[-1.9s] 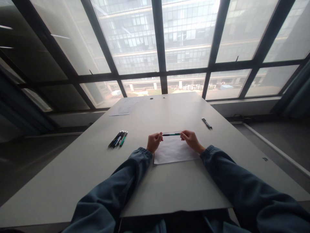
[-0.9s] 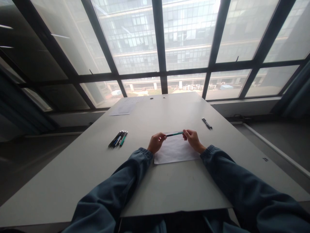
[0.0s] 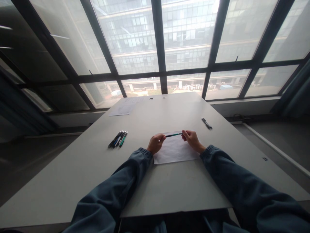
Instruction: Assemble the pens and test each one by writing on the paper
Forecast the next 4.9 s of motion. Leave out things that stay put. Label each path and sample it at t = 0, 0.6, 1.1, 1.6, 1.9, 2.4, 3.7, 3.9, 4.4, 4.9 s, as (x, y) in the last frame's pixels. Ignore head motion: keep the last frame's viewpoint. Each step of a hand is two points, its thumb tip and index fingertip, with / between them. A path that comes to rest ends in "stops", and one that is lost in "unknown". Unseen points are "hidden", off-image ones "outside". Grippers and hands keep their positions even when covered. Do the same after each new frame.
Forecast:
left hand: (165, 137)/(166, 140) (165, 136)/(164, 141) (163, 135)/(162, 143) (165, 135)/(165, 131) (165, 135)/(165, 135) (164, 135)/(165, 138) (165, 135)/(165, 136) (165, 135)/(165, 136) (165, 135)/(164, 140) (165, 135)/(165, 142)

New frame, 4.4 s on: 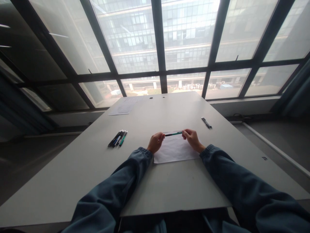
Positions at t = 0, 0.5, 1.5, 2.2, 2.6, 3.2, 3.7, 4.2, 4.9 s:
green pen barrel with black grip: (174, 134) (174, 134) (174, 134) (175, 133) (176, 132) (177, 131) (180, 128) (181, 128) (177, 131)
thin pen ink refill: hidden hidden hidden hidden hidden (165, 132) (164, 129) (166, 129) (174, 141)
left hand: (164, 134)/(164, 140) (165, 135)/(165, 141) (166, 137)/(167, 134) (164, 135)/(166, 135) (164, 134)/(167, 133) (163, 132)/(163, 133) (158, 130)/(159, 131) (161, 131)/(162, 133) (170, 140)/(170, 142)
right hand: (182, 131)/(183, 137) (182, 131)/(183, 136) (183, 130)/(183, 136) (184, 130)/(183, 136) (185, 129)/(185, 135) (186, 128)/(186, 134) (189, 127)/(188, 132) (189, 127)/(187, 131) (184, 130)/(183, 131)

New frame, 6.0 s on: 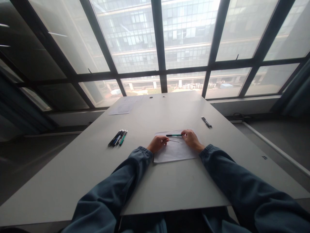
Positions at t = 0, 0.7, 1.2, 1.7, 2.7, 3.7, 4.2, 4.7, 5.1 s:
left hand: (169, 140)/(169, 142) (169, 140)/(169, 141) (169, 139)/(169, 140) (168, 138)/(168, 138) (160, 130)/(164, 134) (166, 139)/(166, 138) (166, 141)/(166, 142) (166, 138)/(166, 139) (166, 137)/(166, 136)
right hand: (183, 136)/(181, 135) (179, 134)/(178, 135) (176, 141)/(175, 141) (178, 137)/(177, 140) (182, 133)/(179, 135) (181, 135)/(179, 136) (180, 138)/(179, 139) (179, 137)/(179, 139) (180, 134)/(179, 137)

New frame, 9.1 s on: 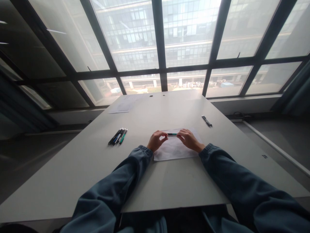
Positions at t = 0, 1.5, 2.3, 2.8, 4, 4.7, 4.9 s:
green pen barrel with black grip: (173, 134) (173, 134) (173, 134) (175, 136) (180, 128) (175, 133) (174, 133)
thin pen ink refill: (172, 136) (172, 138) (167, 130) (167, 130) (166, 129) hidden hidden
left hand: (168, 138)/(168, 136) (170, 139)/(171, 138) (164, 132)/(164, 133) (163, 132)/(164, 133) (162, 131)/(163, 132) (166, 134)/(166, 135) (166, 134)/(167, 136)
right hand: (177, 136)/(177, 138) (176, 137)/(176, 140) (180, 133)/(177, 132) (179, 136)/(178, 136) (184, 130)/(181, 129) (180, 134)/(177, 134) (179, 134)/(177, 134)

